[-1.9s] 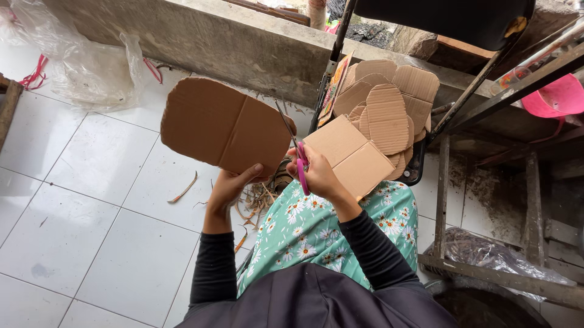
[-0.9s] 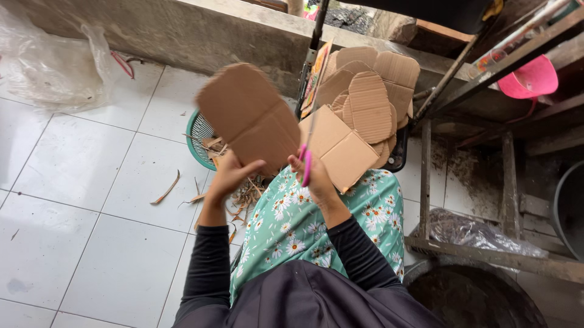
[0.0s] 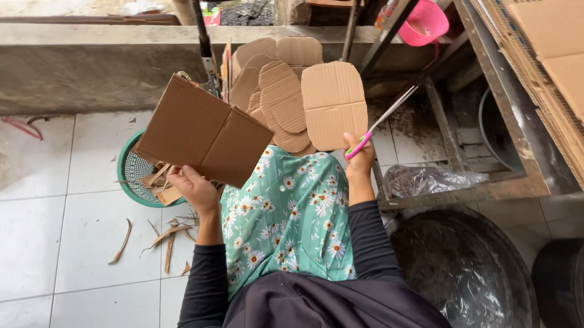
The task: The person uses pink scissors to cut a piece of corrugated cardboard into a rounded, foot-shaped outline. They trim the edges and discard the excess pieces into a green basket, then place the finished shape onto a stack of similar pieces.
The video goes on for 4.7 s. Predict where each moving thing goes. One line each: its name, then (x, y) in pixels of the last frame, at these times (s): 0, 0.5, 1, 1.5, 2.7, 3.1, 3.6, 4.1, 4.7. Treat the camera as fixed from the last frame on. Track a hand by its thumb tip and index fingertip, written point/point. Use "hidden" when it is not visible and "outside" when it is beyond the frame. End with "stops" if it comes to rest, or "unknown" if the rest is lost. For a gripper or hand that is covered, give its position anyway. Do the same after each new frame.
pink-handled scissors: (372, 129) (335, 120) (267, 192) (252, 193) (248, 209) (242, 205) (245, 205) (247, 197) (240, 197)
rounded cardboard cutout: (334, 106) (291, 115) stops
small creased cardboard piece: (206, 131) (205, 149) (185, 147) (153, 162) (135, 153) (132, 154) (146, 163) (160, 179) (151, 186)
left hand: (184, 166)/(181, 161) (194, 172)/(188, 165) (197, 177)/(170, 171) (163, 192)/(135, 194) (125, 176)/(96, 166) (122, 181)/(86, 172) (135, 186)/(96, 174) (146, 196)/(107, 181) (144, 205)/(101, 193)
right hand: (345, 133)/(354, 143) (319, 117)/(340, 114) (259, 197)/(252, 198) (247, 202)/(243, 204) (242, 219)/(243, 224) (233, 222)/(239, 217) (232, 217)/(231, 215) (240, 210)/(232, 198) (232, 212)/(235, 212)

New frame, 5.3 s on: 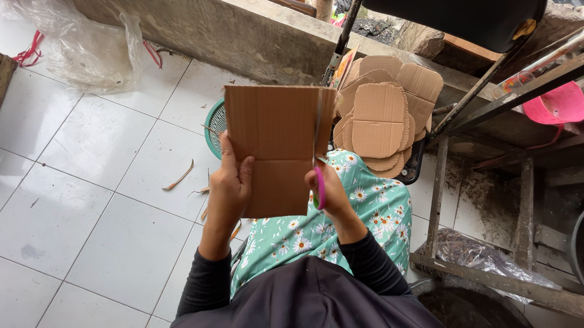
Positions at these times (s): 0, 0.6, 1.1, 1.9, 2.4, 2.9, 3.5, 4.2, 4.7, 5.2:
pink-handled scissors: (318, 164) (311, 146) (287, 133) (264, 125) (267, 136) (279, 138) (271, 153) (289, 148) (291, 142) (293, 143)
small creased cardboard piece: (274, 150) (252, 146) (226, 130) (203, 108) (194, 114) (201, 115) (196, 110) (215, 117) (218, 116) (215, 102)
left hand: (248, 157)/(223, 130) (228, 150)/(207, 120) (260, 166)/(266, 132) (233, 118)/(241, 112) (228, 128)/(226, 123) (240, 127)/(235, 117) (249, 126)/(245, 119) (276, 137)/(278, 136) (270, 146)/(271, 142) (258, 153)/(259, 145)
right hand: (305, 173)/(304, 174) (302, 158)/(304, 161) (280, 146)/(277, 150) (261, 126)/(256, 137) (255, 144)/(261, 144) (269, 145)/(277, 151) (264, 156)/(265, 163) (279, 147)/(280, 155) (283, 148)/(285, 160) (283, 151)/(285, 156)

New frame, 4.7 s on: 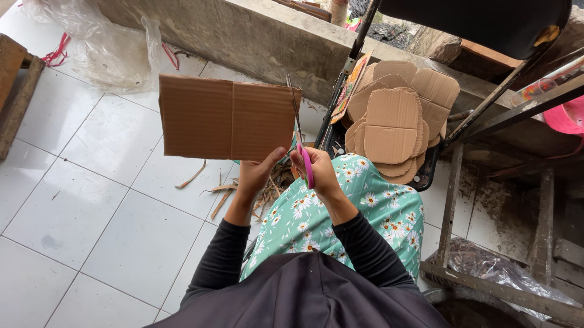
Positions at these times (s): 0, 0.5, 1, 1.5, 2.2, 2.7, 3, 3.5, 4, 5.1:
pink-handled scissors: (301, 146) (303, 147) (296, 154) (287, 149) (300, 148) (306, 152) (309, 151) (308, 154) (306, 159) (302, 155)
small creased cardboard piece: (230, 118) (227, 104) (223, 100) (222, 104) (253, 143) (258, 142) (256, 138) (248, 141) (242, 149) (240, 117)
left hand: (280, 149)/(281, 145) (268, 156)/(269, 147) (218, 127)/(224, 118) (196, 117)/(202, 120) (221, 136)/(229, 141) (223, 134)/(229, 138) (218, 125)/(220, 130) (215, 120)/(215, 123) (220, 121)/(216, 122) (268, 138)/(259, 129)
right hand: (292, 151)/(294, 163) (293, 154)/(295, 159) (284, 162)/(293, 169) (280, 157)/(279, 165) (287, 160)/(292, 154) (295, 161)/(304, 167) (300, 166)/(307, 163) (297, 170)/(308, 165) (294, 173)/(310, 175) (291, 160)/(295, 167)

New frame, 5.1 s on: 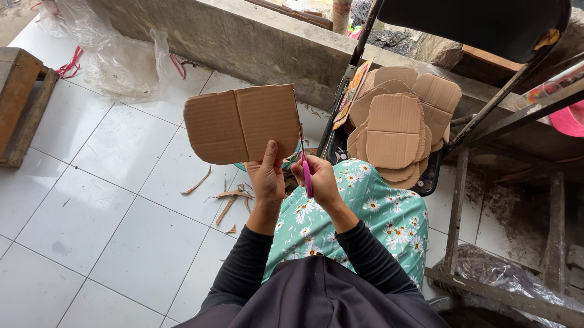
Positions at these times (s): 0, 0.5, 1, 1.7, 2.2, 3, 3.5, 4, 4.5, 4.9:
pink-handled scissors: (304, 160) (310, 154) (313, 153) (301, 148) (318, 144) (308, 171) (307, 173) (306, 176) (308, 174) (313, 175)
small creased cardboard piece: (243, 124) (246, 126) (244, 118) (239, 115) (262, 122) (244, 123) (248, 129) (253, 135) (261, 135) (269, 144)
left hand: (270, 144)/(261, 135) (275, 150)/(270, 140) (263, 155)/(264, 145) (242, 151)/(240, 137) (248, 147)/(253, 137) (229, 142)/(239, 140) (233, 145)/(241, 142) (232, 147)/(240, 144) (239, 146)/(244, 144) (246, 154)/(250, 156)
right hand: (293, 165)/(297, 172) (301, 162)/(302, 165) (305, 166)/(308, 169) (296, 158)/(300, 169) (302, 159)/(305, 157) (297, 189)/(318, 189) (296, 187)/(319, 189) (292, 190)/(316, 193) (296, 182)/(308, 190) (300, 177)/(306, 188)

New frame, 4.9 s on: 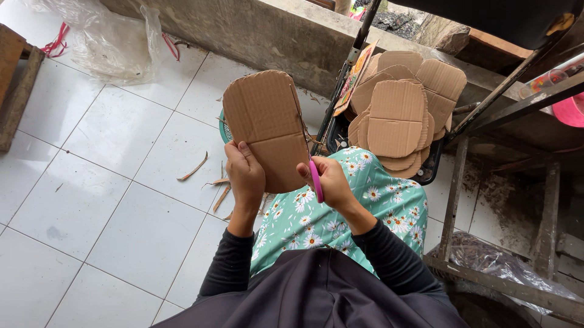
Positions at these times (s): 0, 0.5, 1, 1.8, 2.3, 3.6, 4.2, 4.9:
pink-handled scissors: (312, 164) (315, 162) (316, 155) (311, 138) (297, 144) (325, 237) (371, 233) (387, 227)
small creased cardboard piece: (266, 132) (271, 134) (272, 135) (263, 134) (234, 137) (444, 98) stops
large cardboard sheet: hidden hidden hidden hidden hidden hidden (451, 60) (423, 115)
left hand: (242, 143)/(246, 145) (245, 144)/(248, 147) (246, 147)/(247, 150) (232, 134)/(233, 134) (201, 131)/(201, 135) unknown
right hand: (299, 167)/(305, 177) (303, 163)/(298, 168) (307, 158)/(309, 166) (302, 146)/(303, 157) (285, 143)/(289, 156) (312, 247)/(311, 251) (359, 242)/(347, 225) (382, 239)/(365, 235)

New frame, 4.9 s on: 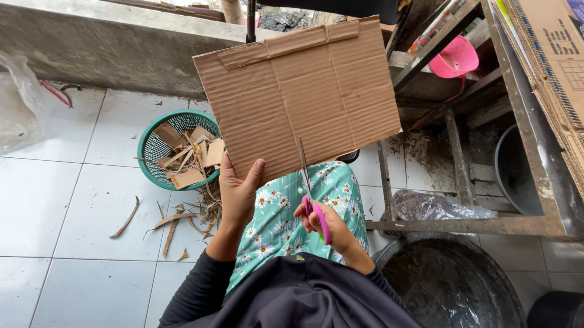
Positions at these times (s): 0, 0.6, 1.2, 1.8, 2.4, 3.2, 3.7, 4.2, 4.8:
pink-handled scissors: (311, 202) (310, 207) (311, 212) (309, 207) (308, 212) (306, 221) (316, 242) (312, 235) (337, 247)
large cardboard sheet: (299, 98) (299, 102) (307, 116) (307, 116) (314, 130) (323, 167) (318, 170) (348, 187) (272, 137)
left hand: (258, 163)/(244, 144) (267, 168)/(249, 147) (273, 184)/(255, 161) (274, 194)/(255, 168) (234, 108)/(215, 95) (263, 105)/(252, 126) (266, 118)/(249, 139) (274, 131)/(259, 144) (231, 78)/(212, 98)
right hand: (309, 214)/(297, 216) (306, 220)/(300, 222) (303, 223)/(298, 224) (304, 219)/(300, 219) (300, 218)/(305, 223) (297, 255)/(293, 230) (304, 240)/(304, 237) (303, 251)/(299, 238) (365, 267)/(331, 272)

